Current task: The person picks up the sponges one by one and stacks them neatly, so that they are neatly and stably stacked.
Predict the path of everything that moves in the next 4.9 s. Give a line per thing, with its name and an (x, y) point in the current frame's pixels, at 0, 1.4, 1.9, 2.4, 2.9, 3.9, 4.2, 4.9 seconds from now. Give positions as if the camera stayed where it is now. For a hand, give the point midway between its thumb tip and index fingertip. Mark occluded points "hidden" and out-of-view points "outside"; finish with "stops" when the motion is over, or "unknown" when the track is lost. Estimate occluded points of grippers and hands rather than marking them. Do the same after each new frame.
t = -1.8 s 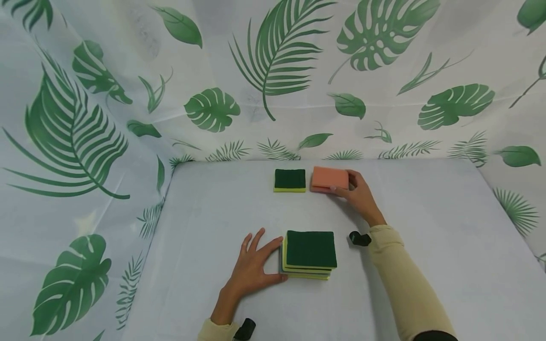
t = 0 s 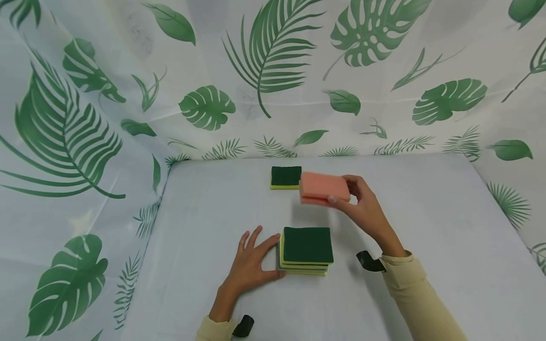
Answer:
pink sponge: (324, 189) (314, 230) (312, 237) stops
right hand: (343, 188) (334, 228) (332, 235) (330, 238) (332, 235) (356, 186) (342, 182) (328, 182)

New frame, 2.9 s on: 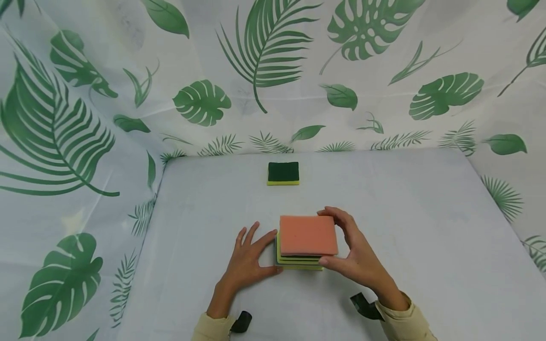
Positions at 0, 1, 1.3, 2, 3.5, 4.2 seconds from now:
right hand: (329, 232) (353, 182) (339, 178) (325, 178) (303, 172) (302, 172)

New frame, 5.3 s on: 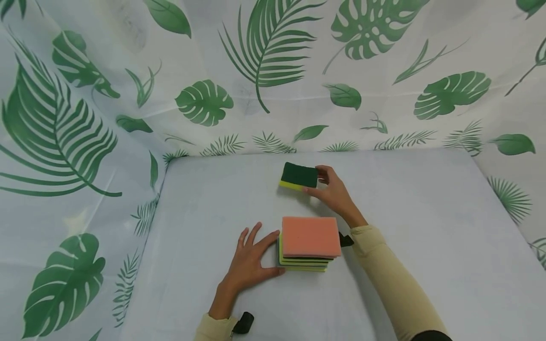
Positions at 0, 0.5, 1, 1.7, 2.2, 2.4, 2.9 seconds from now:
green and yellow sponge: (299, 177) (305, 178) (312, 181) (317, 190) (314, 213) (315, 222) (315, 231)
right hand: (319, 178) (326, 179) (335, 183) (341, 193) (337, 213) (337, 220) (337, 230)

